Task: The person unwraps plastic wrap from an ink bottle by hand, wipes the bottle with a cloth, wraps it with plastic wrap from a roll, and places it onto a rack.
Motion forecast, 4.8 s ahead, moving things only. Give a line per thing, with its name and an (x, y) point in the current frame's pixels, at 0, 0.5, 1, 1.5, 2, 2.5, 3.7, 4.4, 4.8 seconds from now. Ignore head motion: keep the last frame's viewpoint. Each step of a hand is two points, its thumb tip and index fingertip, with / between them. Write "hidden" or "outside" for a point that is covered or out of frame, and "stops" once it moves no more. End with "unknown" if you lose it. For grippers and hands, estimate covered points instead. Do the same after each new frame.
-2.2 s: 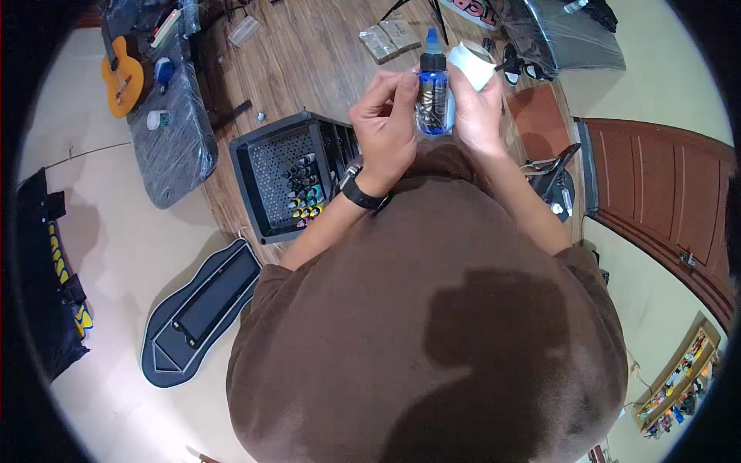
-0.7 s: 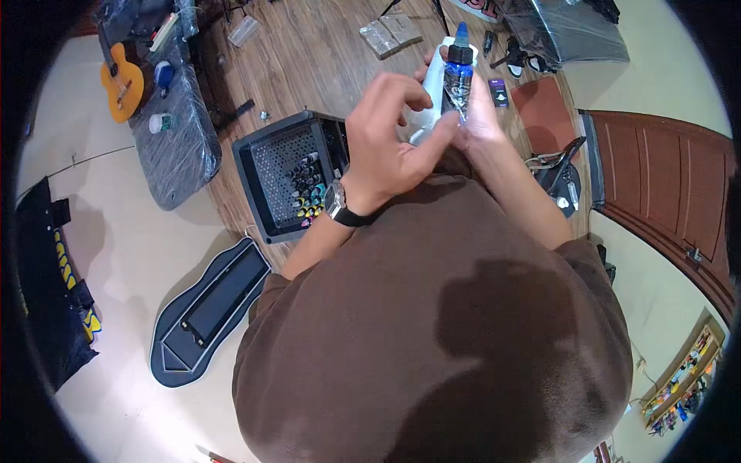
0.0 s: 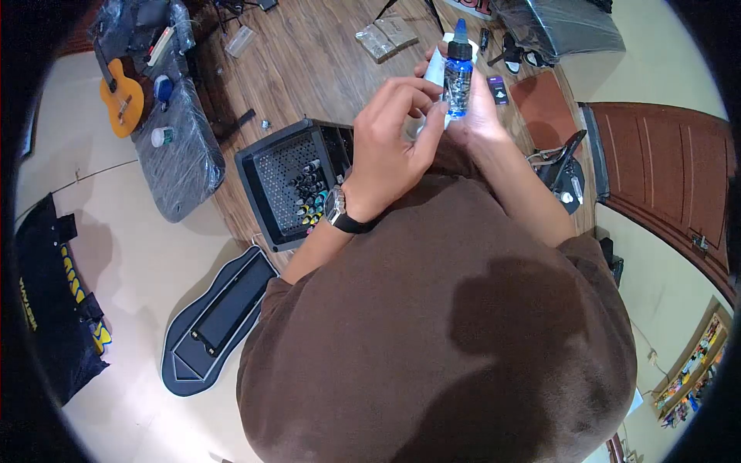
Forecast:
blue ink bottle: (459, 76) (452, 72) (452, 73) (430, 73) (364, 78) (345, 85) (352, 97) (354, 97) (358, 104)
roll of plastic wrap: (435, 74) (435, 70) (436, 67) (458, 59) (440, 70) (423, 74) (416, 69) (423, 66) (414, 67)
left hand: (441, 109)/(430, 109) (430, 103)/(421, 101) (435, 101)/(429, 82) (429, 96)/(419, 73) (382, 81)/(378, 75) (346, 85)/(361, 89) (319, 92)/(358, 80) (327, 92)/(362, 82) (325, 95)/(366, 79)
right hand: (454, 48)/(430, 56) (455, 46)/(426, 53) (458, 45)/(427, 48) (439, 46)/(435, 44) (404, 64)/(423, 48) (379, 82)/(400, 57) (381, 74)/(394, 55) (381, 70)/(399, 47) (376, 74)/(393, 51)

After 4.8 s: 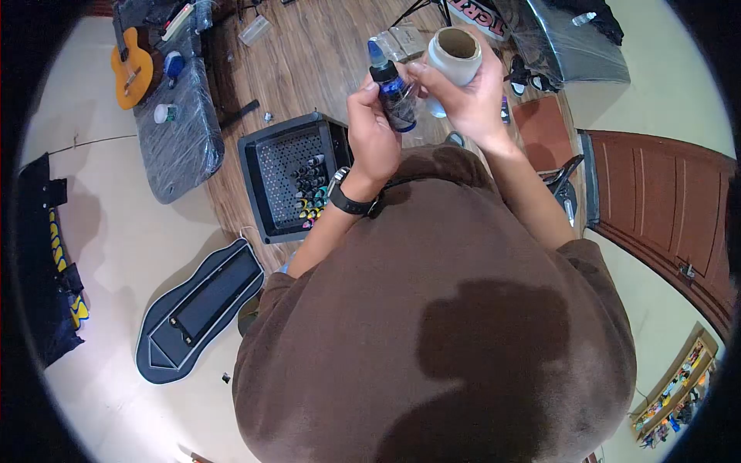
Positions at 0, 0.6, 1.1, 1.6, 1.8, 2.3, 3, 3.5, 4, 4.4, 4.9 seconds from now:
blue ink bottle: (394, 94) (387, 101) (394, 95) (394, 84) (383, 88) (386, 87) (365, 96) (359, 87) (345, 81) (356, 79) (349, 87)
roll of plastic wrap: (450, 68) (444, 75) (446, 76) (448, 74) (439, 67) (432, 65) (406, 70) (400, 61) (390, 59) (402, 56) (391, 63)
left hand: (364, 80)/(404, 72) (356, 93)/(376, 70) (360, 84)/(390, 70) (399, 91)/(399, 65) (390, 92)/(387, 63) (379, 90)/(385, 56) (343, 91)/(365, 60) (328, 80)/(349, 52) (312, 75)/(335, 52) (328, 69)/(356, 47) (330, 81)/(349, 45)
right hand: (415, 69)/(433, 50) (405, 81)/(423, 60) (409, 80)/(425, 62) (413, 77)/(429, 57) (407, 73)/(420, 50) (403, 68)/(417, 42) (368, 80)/(395, 48) (367, 69)/(387, 43) (362, 65)/(371, 39) (371, 60)/(385, 35) (355, 68)/(377, 44)

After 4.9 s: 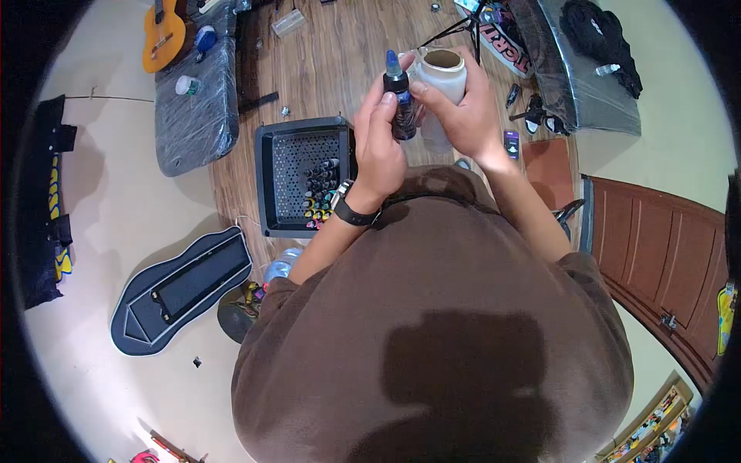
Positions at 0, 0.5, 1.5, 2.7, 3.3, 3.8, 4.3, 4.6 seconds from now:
blue ink bottle: (399, 102) (400, 97) (371, 93) (378, 100) (388, 100) (382, 114) (374, 85) (373, 73)
roll of plastic wrap: (441, 88) (442, 87) (413, 92) (411, 87) (419, 86) (400, 83) (396, 57) (398, 45)
left hand: (385, 92)/(407, 62) (394, 87)/(405, 64) (376, 93)/(384, 83) (352, 84)/(377, 88) (366, 85)/(390, 96) (359, 84)/(365, 93) (382, 81)/(360, 64) (381, 71)/(357, 57)
right hand: (410, 86)/(431, 68) (421, 79)/(432, 67) (395, 90)/(408, 70) (385, 89)/(405, 62) (392, 94)/(418, 62) (380, 89)/(401, 61) (378, 63)/(390, 35) (380, 50)/(385, 22)

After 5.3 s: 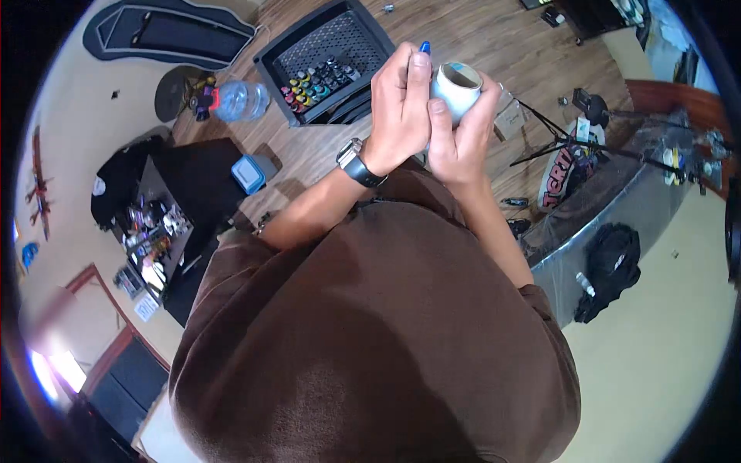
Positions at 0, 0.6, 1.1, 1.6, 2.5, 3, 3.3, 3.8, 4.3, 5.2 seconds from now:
blue ink bottle: (426, 56) (300, 56) (169, 105) (209, 103) (209, 77) (225, 65) (267, 73) (327, 100) (360, 122) (423, 134)
roll of plastic wrap: (453, 97) (350, 82) outside (361, 41) (370, 51) stops
piece of clear plastic wrap: hidden hidden hidden hidden (220, 79) (254, 62) (303, 65) (369, 95) (418, 119) (479, 145)
left hand: (429, 58)/(423, 80) (313, 37)/(320, 62) (182, 89)/(192, 94) (195, 78)/(207, 80) (196, 71)/(202, 68) (210, 53)/(222, 51) (247, 63)/(259, 61) (296, 87)/(305, 83) (351, 105)/(339, 98) (419, 119)/(407, 106)
right hand: (434, 98)/(468, 71) (314, 76)/(348, 41) outside (348, 39)/(364, 23) (367, 57)/(370, 35) (265, 64)/(263, 49) (349, 66)/(349, 56) (416, 108)/(415, 95) (478, 102)/(475, 101) (482, 154)/(485, 133)

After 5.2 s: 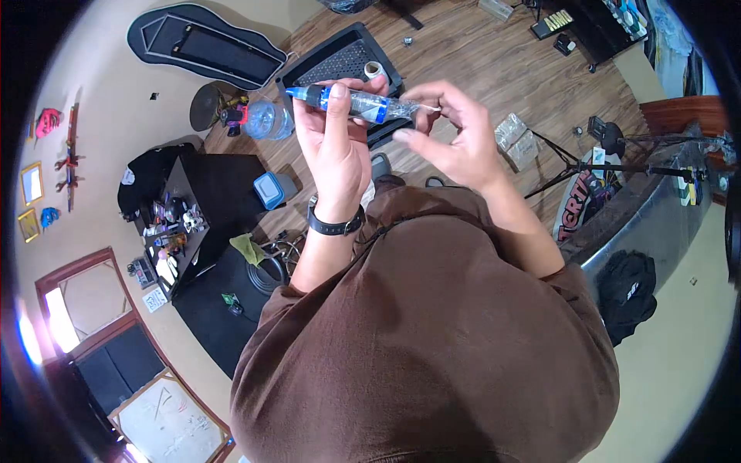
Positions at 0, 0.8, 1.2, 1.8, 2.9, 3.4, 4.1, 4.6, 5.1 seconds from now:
blue ink bottle: (347, 102) (310, 104) (346, 89) (401, 76) (403, 134) (406, 136) (388, 150) (387, 139) (394, 148)
piece of clear plastic wrap: (402, 110) (358, 105) (395, 100) (438, 92) (439, 119) (436, 128) (408, 130) (419, 122) (422, 140)
left hand: (338, 87)/(335, 83) (291, 95)/(294, 90) (339, 78)/(333, 70) (395, 74)/(390, 46) (423, 148)/(426, 114) (419, 136)/(428, 134) (394, 125)/(411, 131) (413, 145)/(406, 124) (412, 159)/(413, 132)
right hand: (411, 121)/(411, 103) (403, 98)/(404, 88) (413, 100)/(420, 112) (448, 83)/(441, 100) (461, 102)/(462, 114) (454, 118)/(461, 132) (436, 111)/(439, 119) (477, 80)/(471, 78) (432, 130)/(441, 130)

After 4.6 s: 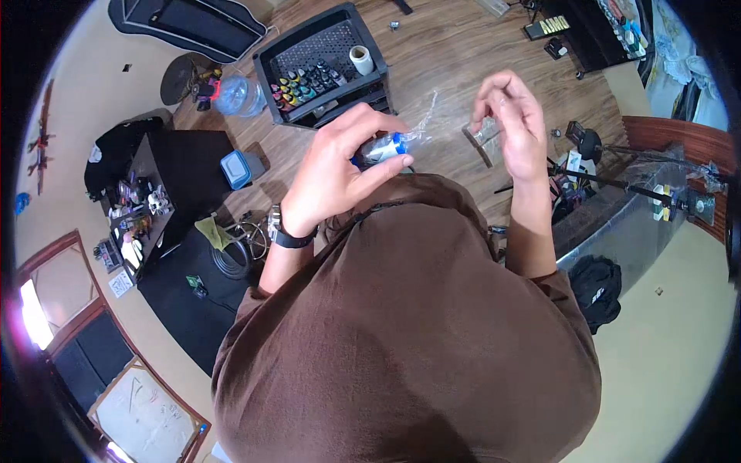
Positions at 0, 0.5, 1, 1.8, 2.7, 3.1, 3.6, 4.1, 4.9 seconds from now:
blue ink bottle: (380, 148) (385, 157) (373, 189) (359, 172) (361, 158) (346, 147) (375, 160) (372, 146) (348, 139)
piece of clear plastic wrap: (418, 133) (417, 151) (411, 178) (392, 155) (386, 142) (364, 126) (389, 143) (387, 135) (367, 153)
left hand: (409, 158)/(402, 133) (404, 172)/(408, 142) (390, 204)/(398, 173) (378, 183)/(378, 158) (379, 162)/(371, 139) (361, 151)/(360, 131) (390, 176)/(389, 150) (398, 154)/(389, 135) (360, 137)/(364, 148)
right hand: (487, 95)/(479, 91) (430, 142)/(437, 141) (437, 161)/(457, 165) (460, 154)/(476, 171) (475, 130)/(473, 158) (476, 122)/(484, 127) (403, 142)/(394, 128) (403, 137)/(395, 125) (403, 170)/(391, 137)

